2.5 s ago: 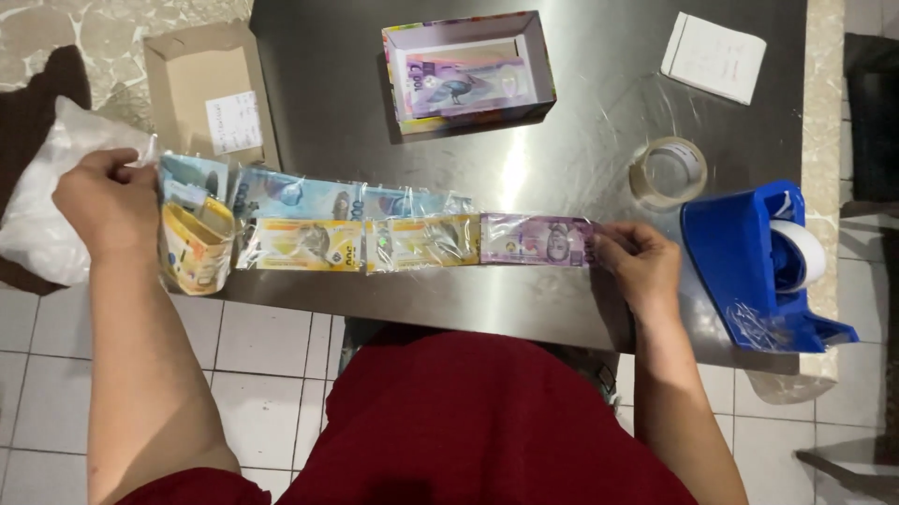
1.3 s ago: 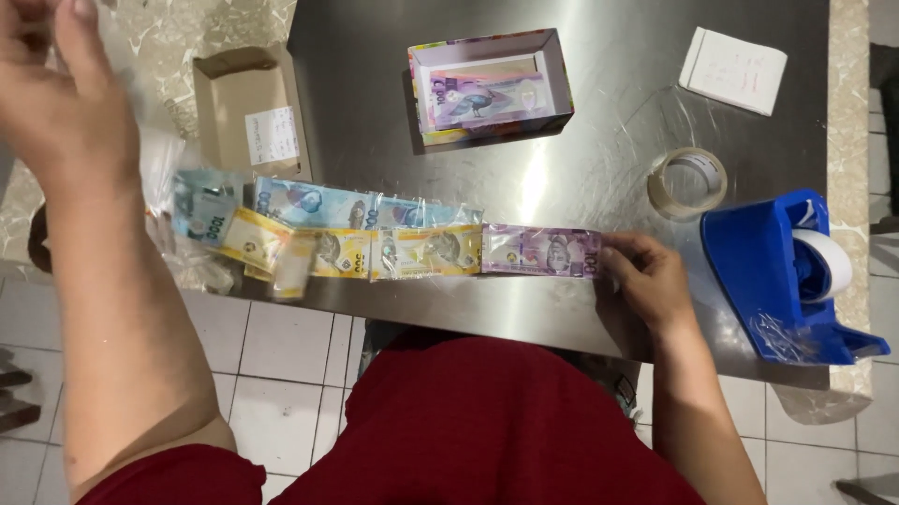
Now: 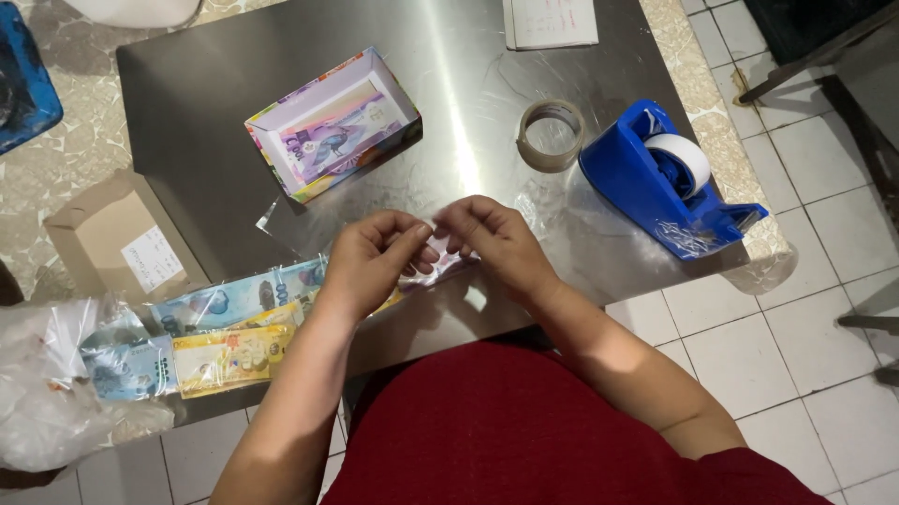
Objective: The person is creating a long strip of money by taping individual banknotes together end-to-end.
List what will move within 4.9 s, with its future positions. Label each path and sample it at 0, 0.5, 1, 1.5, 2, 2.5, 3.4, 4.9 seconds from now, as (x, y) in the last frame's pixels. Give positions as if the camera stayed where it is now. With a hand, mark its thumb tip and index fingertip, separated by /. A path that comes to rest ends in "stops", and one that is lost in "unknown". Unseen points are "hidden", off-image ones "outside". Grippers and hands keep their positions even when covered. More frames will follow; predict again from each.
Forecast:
long strip of banknotes in plastic: (253, 348) (263, 348) (271, 340) (269, 343) (290, 341) (290, 341) (290, 341) (377, 332)
clear plastic sleeve: (316, 229) (342, 227) (532, 136) (524, 118) (512, 117) (492, 136) (486, 153) (489, 180)
left hand: (427, 231)/(432, 233) (441, 211)/(449, 224) (500, 224)/(485, 214) (508, 238)/(494, 222) (531, 219)/(525, 212) (498, 206)/(503, 196) (479, 198)/(484, 197) (413, 309)/(399, 281)
right hand: (450, 206)/(440, 218) (459, 205)/(461, 194) (611, 79)/(620, 95) (591, 106)/(594, 118) (552, 162)/(555, 164) (516, 179)/(522, 185) (518, 181)/(519, 192) (493, 205)/(495, 190)

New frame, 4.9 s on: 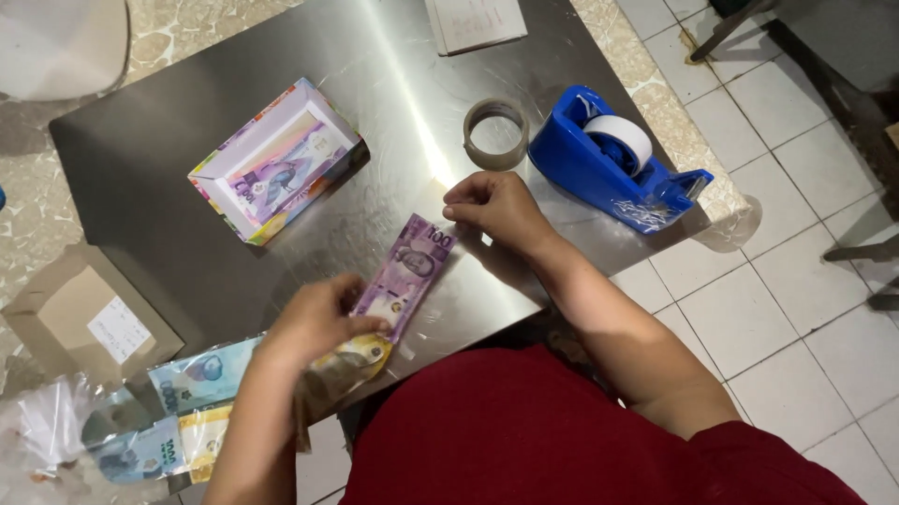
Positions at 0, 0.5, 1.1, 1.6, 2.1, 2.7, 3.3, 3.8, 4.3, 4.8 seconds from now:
long strip of banknotes in plastic: (348, 362) (382, 330) (390, 337) (391, 335) (392, 337) (391, 333) (374, 323) stops
left hand: (386, 330)/(369, 304) (434, 196)/(431, 197) (428, 194)/(425, 193) (422, 189)/(424, 193) (418, 186)/(424, 191) (414, 189)/(418, 197) (421, 183)/(438, 152) (426, 192)/(418, 182) (422, 187)/(418, 186) (422, 198)/(421, 195)
right hand: (446, 213)/(446, 197) (443, 205)/(440, 186) (455, 190)/(454, 175) (456, 190)/(453, 176) (451, 194)/(451, 177) (448, 185)/(446, 179) (445, 185)/(441, 182) (446, 184)/(442, 182) (456, 191)/(448, 192) (456, 196)/(454, 203)

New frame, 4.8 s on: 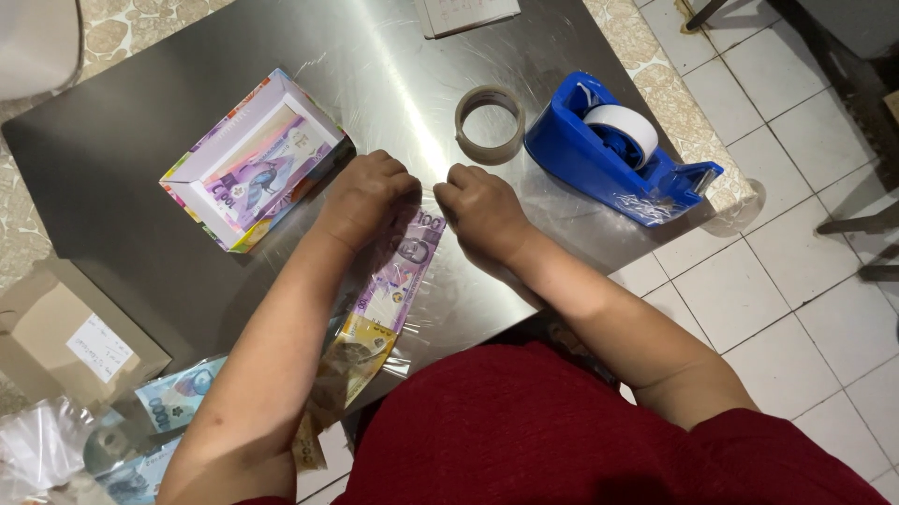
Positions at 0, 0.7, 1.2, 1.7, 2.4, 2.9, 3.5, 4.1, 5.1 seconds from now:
long strip of banknotes in plastic: (365, 337) (364, 343) (367, 345) (369, 342) (362, 339) (362, 340) (368, 343) (387, 351) (399, 357)
clear plastic sleeve: (426, 185) (422, 189) (427, 190) (429, 190) (423, 193) (422, 192) (422, 200) (426, 203) (430, 204)
left hand: (412, 196)/(411, 194) (403, 248)/(397, 220) (418, 193)/(403, 188) (421, 199)/(407, 191) (409, 196)/(401, 195) (414, 212)/(407, 199) (415, 218)/(410, 205) (445, 240)/(439, 201) (452, 245)/(440, 201)
right hand: (449, 195)/(446, 202) (453, 216)/(448, 208) (440, 201)/(445, 204) (441, 199)/(441, 185) (440, 201)/(438, 199) (441, 199)/(439, 210) (439, 208)/(441, 219) (465, 223)/(462, 225) (698, 154)/(724, 169)

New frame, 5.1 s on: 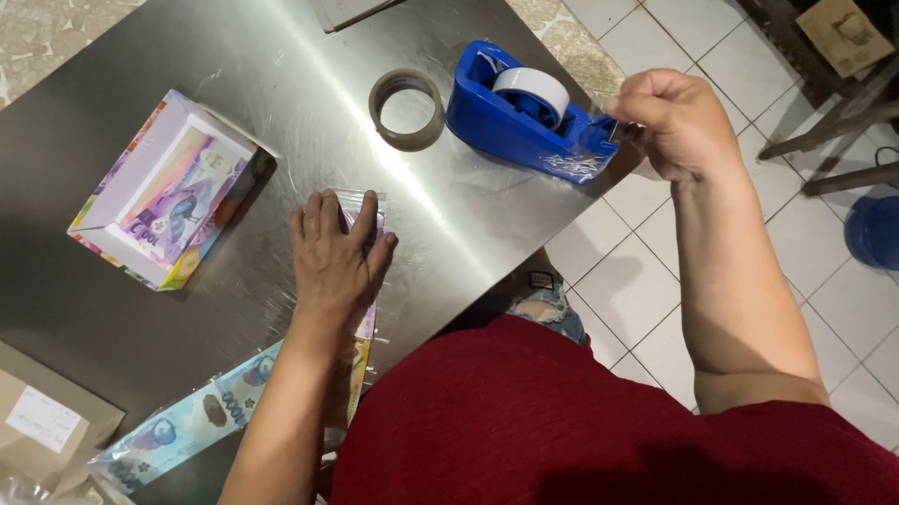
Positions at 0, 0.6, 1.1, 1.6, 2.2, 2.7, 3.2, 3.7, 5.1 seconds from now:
clear plastic sleeve: (360, 199) (356, 196) (357, 199) hidden hidden hidden hidden hidden (337, 212)
left hand: (390, 236)/(370, 194) (395, 241)/(369, 195) (399, 243)/(369, 200) (398, 247)/(371, 215) (396, 245)/(371, 226) (394, 242)/(371, 227) (382, 242)/(342, 218) (380, 239)/(342, 210) (322, 226)/(323, 197)
right hand: (607, 101)/(633, 111) (649, 136)/(667, 143) (436, 207)/(432, 198) (347, 194)/(341, 178) (344, 192)/(346, 181) (343, 191)/(347, 184) (340, 191)/(347, 187) (338, 189)/(355, 185) (338, 202)/(338, 197)

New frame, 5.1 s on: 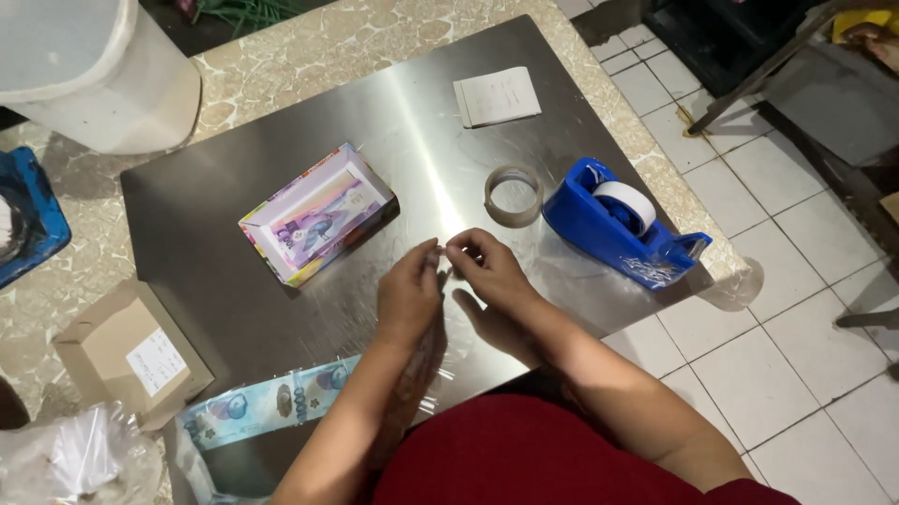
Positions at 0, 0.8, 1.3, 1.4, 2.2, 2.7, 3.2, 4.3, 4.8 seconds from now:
long strip of banknotes in plastic: (410, 386) (400, 389) (396, 395) (398, 394) (409, 412) (407, 419) (412, 418) (402, 421) (400, 420)
clear plastic sleeve: (444, 257) (446, 251) (456, 207) (456, 207) (451, 215) (448, 216) (455, 206) (440, 218) (443, 218)
left hand: (429, 264)/(436, 243) (422, 248)/(430, 240) (452, 281)/(461, 286) (454, 283)/(464, 289) (451, 313)/(449, 303) (457, 332)/(453, 303) stops
right hand: (449, 249)/(448, 245) (466, 253)/(469, 263) (555, 164)/(517, 145) (540, 177)/(537, 142) (470, 291)/(470, 251) (506, 291)/(500, 256) (656, 225)/(679, 235) (732, 273)/(758, 286) (489, 296)/(484, 293)

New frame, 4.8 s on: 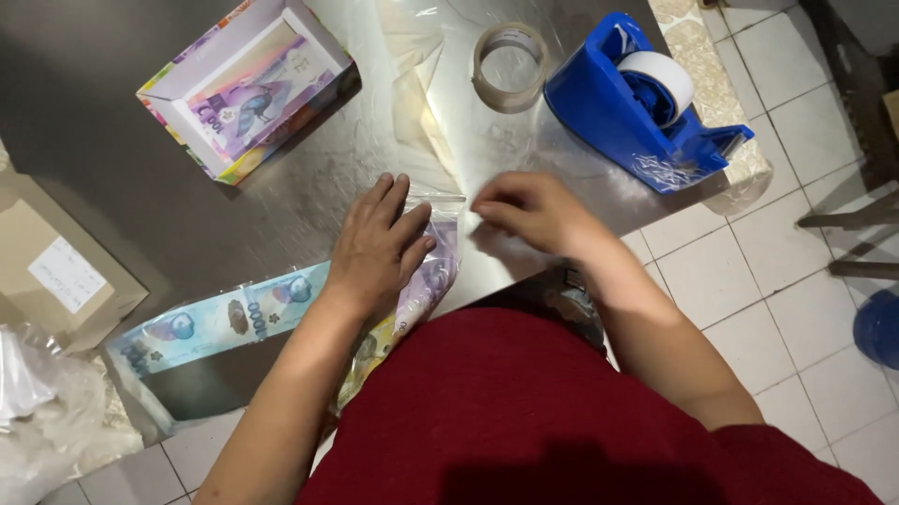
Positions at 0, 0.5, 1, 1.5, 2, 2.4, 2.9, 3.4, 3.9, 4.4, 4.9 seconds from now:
long strip of banknotes in plastic: (375, 341) (374, 340) (374, 342) (375, 341) (373, 342) (373, 344) (378, 345) (388, 335) (312, 347) (258, 342) (274, 339)
clear plastic sleeve: (421, 98) (418, 92) (416, 92) (417, 93) (418, 93) (420, 98) (418, 92) (412, 103) (425, 104) (223, 164) (300, 202)
left hand: (435, 240)/(428, 207) (435, 238)/(431, 207) (436, 238)/(429, 211) (435, 237)/(428, 210) (434, 240)/(427, 209) (435, 242)/(428, 209) (424, 233)/(420, 206) (446, 208)/(451, 205) (286, 239)/(290, 170) (141, 239)/(102, 148) (194, 193)/(187, 128)
right hand: (478, 203)/(472, 199) (427, 190)/(419, 167) (429, 190)/(424, 169) (418, 191)/(428, 171) (417, 191)/(438, 179) (453, 192)/(473, 189) (432, 145)/(446, 144) (418, 142)/(420, 122) (504, 87)/(512, 52) (551, 67)/(515, 98) (340, 193)/(342, 172)

